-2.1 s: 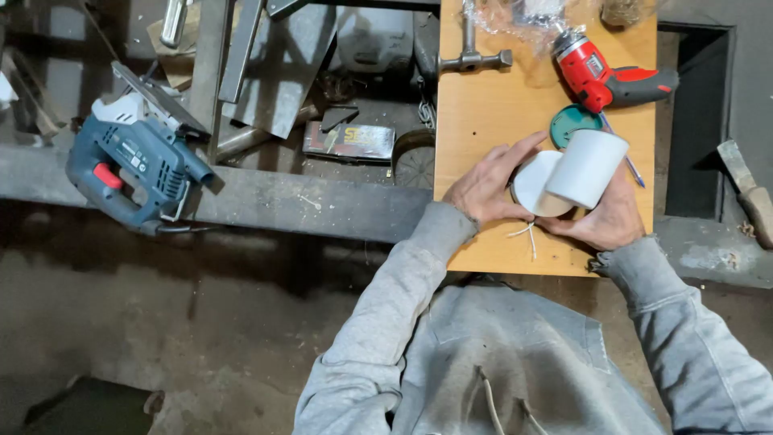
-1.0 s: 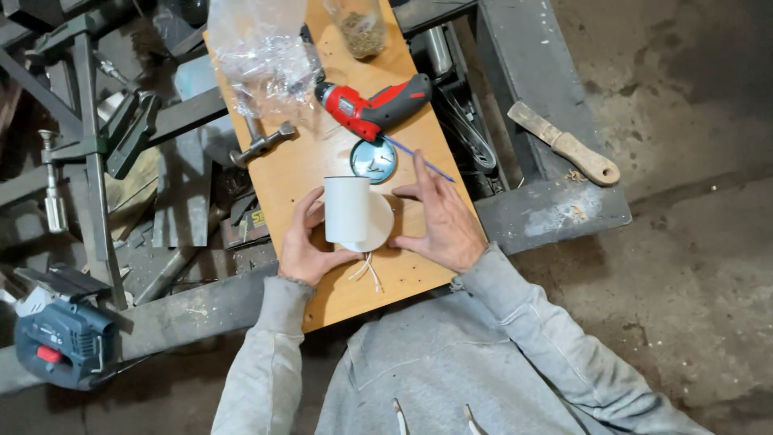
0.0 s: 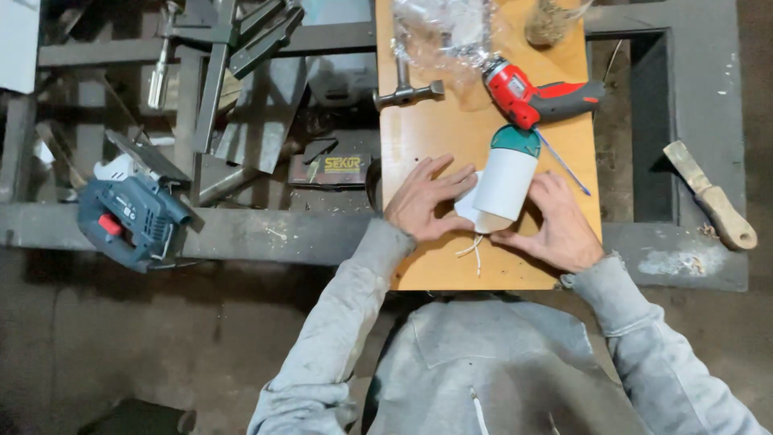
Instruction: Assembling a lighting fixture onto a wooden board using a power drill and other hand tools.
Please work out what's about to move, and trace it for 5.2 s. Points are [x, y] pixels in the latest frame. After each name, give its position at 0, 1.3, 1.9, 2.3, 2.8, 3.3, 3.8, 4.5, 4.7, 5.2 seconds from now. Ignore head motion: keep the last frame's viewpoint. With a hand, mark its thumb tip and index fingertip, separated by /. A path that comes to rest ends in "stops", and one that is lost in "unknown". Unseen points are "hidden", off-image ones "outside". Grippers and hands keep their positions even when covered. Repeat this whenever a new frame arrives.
white spotlight fixture: [499, 191] [575, 234] [567, 236] [561, 237] [657, 270] [625, 247] [595, 219] [595, 215] [593, 214] [580, 212]
left hand: [469, 231]/[473, 177] [511, 251]/[541, 196] [518, 263]/[543, 204] [507, 268]/[533, 207] [519, 273]/[531, 249] [527, 257]/[540, 252] [520, 237]/[533, 231] [520, 238]/[529, 228] [518, 236]/[530, 227] [505, 252]/[511, 222]
right hand: [496, 239]/[509, 185] [508, 267]/[566, 250] [495, 266]/[555, 231] [514, 276]/[542, 220] [555, 290]/[622, 223] [529, 280]/[588, 210] [515, 266]/[566, 200] [520, 267]/[567, 205] [521, 269]/[568, 206] [518, 269]/[559, 206]

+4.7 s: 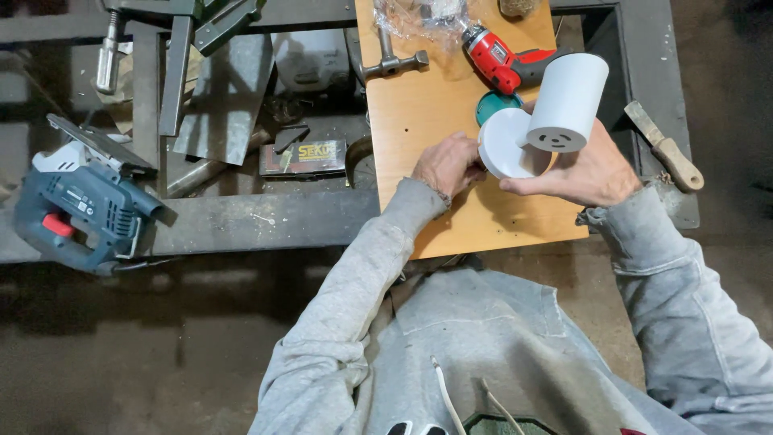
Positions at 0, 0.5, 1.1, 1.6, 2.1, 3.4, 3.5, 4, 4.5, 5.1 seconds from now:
white spotlight fixture: [548, 114] [535, 119] [528, 117] [519, 109] [513, 113] [525, 152] [526, 154] [517, 171] [516, 163] [513, 155]
left hand: [480, 177]/[487, 163] [477, 193]/[472, 163] [466, 244]/[474, 220] [467, 238]/[472, 215] [474, 254]/[463, 210] [381, 96]/[376, 125] [378, 90]/[373, 121] [373, 86]/[369, 116] [373, 80]/[370, 109] [379, 77]/[375, 106]
right hand: [505, 191]/[522, 118] [501, 194]/[513, 123] [498, 190]/[507, 117] [493, 180]/[495, 111] [490, 184]/[494, 113] [498, 214]/[510, 141] [498, 217]/[509, 145] [492, 233]/[501, 159] [491, 226]/[500, 154] [489, 221]/[499, 148]

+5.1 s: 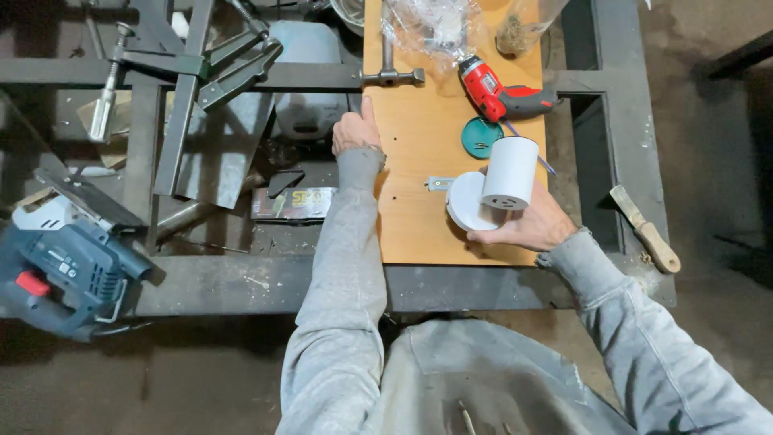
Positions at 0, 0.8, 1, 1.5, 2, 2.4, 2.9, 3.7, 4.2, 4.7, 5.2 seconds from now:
white spotlight fixture: [496, 182] [544, 148] [543, 145] [540, 146] [538, 151] [542, 147] [532, 151] [511, 155] [498, 152] [436, 152] [411, 150]
wooden board: [454, 109] [476, 106] stops
left hand: [369, 99]/[362, 126] [466, 191]/[471, 179] [480, 188]/[483, 179] [481, 190]/[484, 180] [483, 191]/[482, 184] [485, 187]/[485, 179] [457, 175]/[457, 157] [481, 202]/[475, 146] [467, 198]/[466, 146] [418, 207]/[409, 149] [397, 205]/[377, 151]
right hand: [474, 243]/[484, 175] [508, 209]/[521, 154] [507, 204]/[521, 150] [502, 201]/[525, 147] [497, 202]/[521, 158] [498, 197]/[525, 152] [493, 204]/[517, 157] [479, 208]/[499, 151] [481, 207]/[497, 138] [448, 204]/[473, 121] [438, 193]/[462, 98]

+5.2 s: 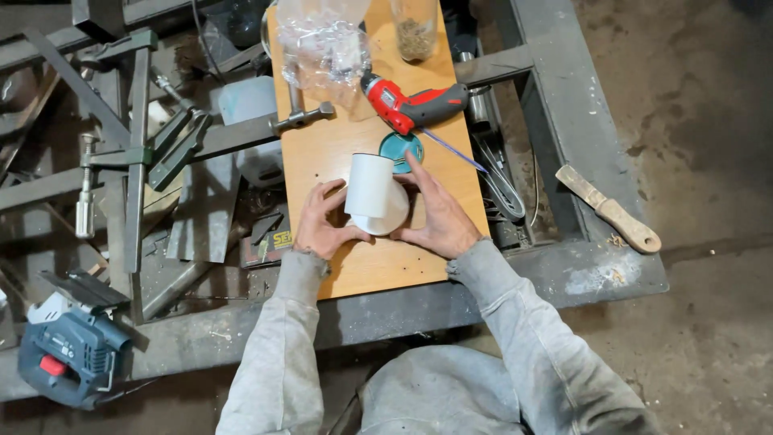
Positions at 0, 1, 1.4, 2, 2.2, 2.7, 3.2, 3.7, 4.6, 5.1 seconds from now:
white spotlight fixture: [374, 193] [379, 193] [383, 190] [395, 189] [395, 186] [394, 192] [398, 188] [385, 193] [374, 196] [367, 198]
red cordless screwdriver: [407, 108] [407, 108] [407, 108] [407, 108] [407, 108] [407, 108] [407, 108] [407, 108] [407, 108] [381, 122]
left hand: [370, 242]/[354, 189] [377, 240]/[366, 189] [379, 237]/[362, 187] [391, 238]/[373, 188] [393, 233]/[371, 186] [393, 237]/[382, 181] [402, 234]/[385, 178] [402, 230]/[385, 188] [397, 226]/[375, 182] [394, 226]/[370, 188]
right hand: [392, 238]/[409, 148] [391, 230]/[402, 159] [398, 229]/[401, 192] [407, 236]/[403, 202] [408, 230]/[400, 199] [399, 241]/[397, 199] [415, 230]/[404, 209] [407, 235]/[407, 201] [421, 174]/[427, 146] [392, 148]/[395, 115]

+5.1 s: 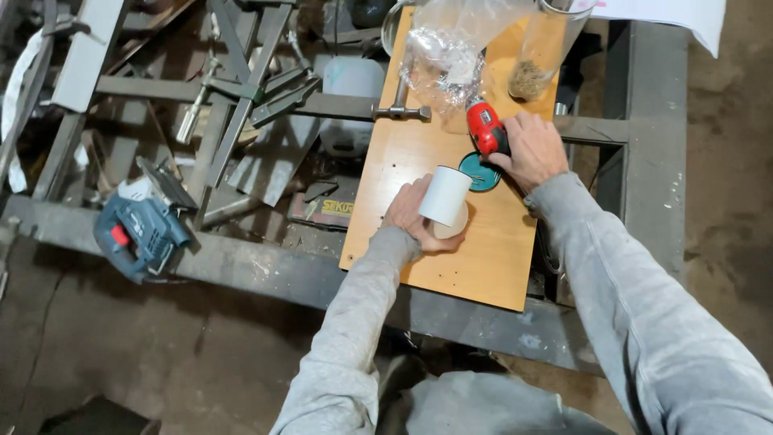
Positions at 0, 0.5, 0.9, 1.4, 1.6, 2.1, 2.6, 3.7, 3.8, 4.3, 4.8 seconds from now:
red cordless screwdriver: [494, 137] [587, 228] [569, 246] [568, 240] [572, 239] [569, 236] [564, 245] [571, 245] stops
right hand: [488, 162]/[506, 130] [574, 231]/[563, 230] [554, 242]/[534, 251] [551, 237]/[531, 246] [555, 237]/[534, 248] [549, 234]/[532, 245] [551, 221]/[527, 257] [554, 225]/[530, 267] [554, 225]/[531, 267] [556, 228]/[530, 266] [561, 228]/[535, 262]

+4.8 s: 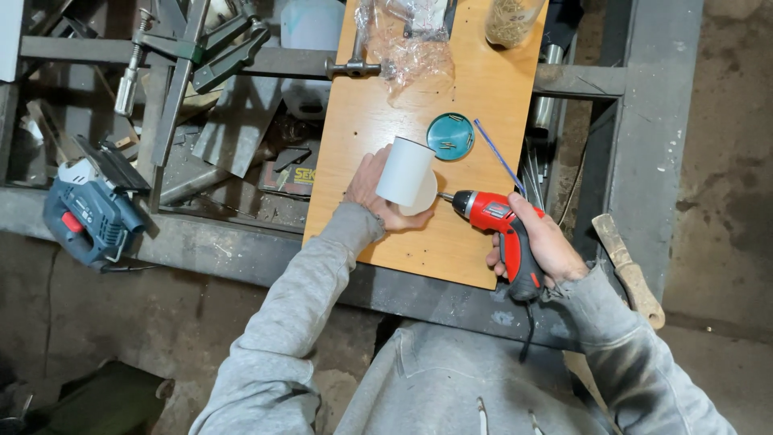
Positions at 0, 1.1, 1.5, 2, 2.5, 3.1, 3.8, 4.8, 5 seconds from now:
white spotlight fixture: [407, 176] [454, 124] stops
red cordless screwdriver: [504, 225] [355, 200] [343, 172] [354, 156] [354, 150] [353, 152] [331, 154] [338, 144] [338, 145]
left hand: [430, 215]/[421, 161] [366, 197]/[383, 191] [346, 161]/[363, 149] [360, 140]/[374, 132] [359, 137]/[372, 127] [365, 142]/[377, 131] [421, 136]/[435, 137] [411, 145]/[441, 138] [407, 146]/[439, 138]
right hand: [518, 194]/[496, 230] [315, 214]/[355, 210] [304, 184]/[340, 184] [315, 164]/[344, 171] [312, 162]/[340, 171] [312, 161]/[341, 174] [301, 156]/[340, 173] [307, 150]/[338, 175] [305, 151]/[338, 176]

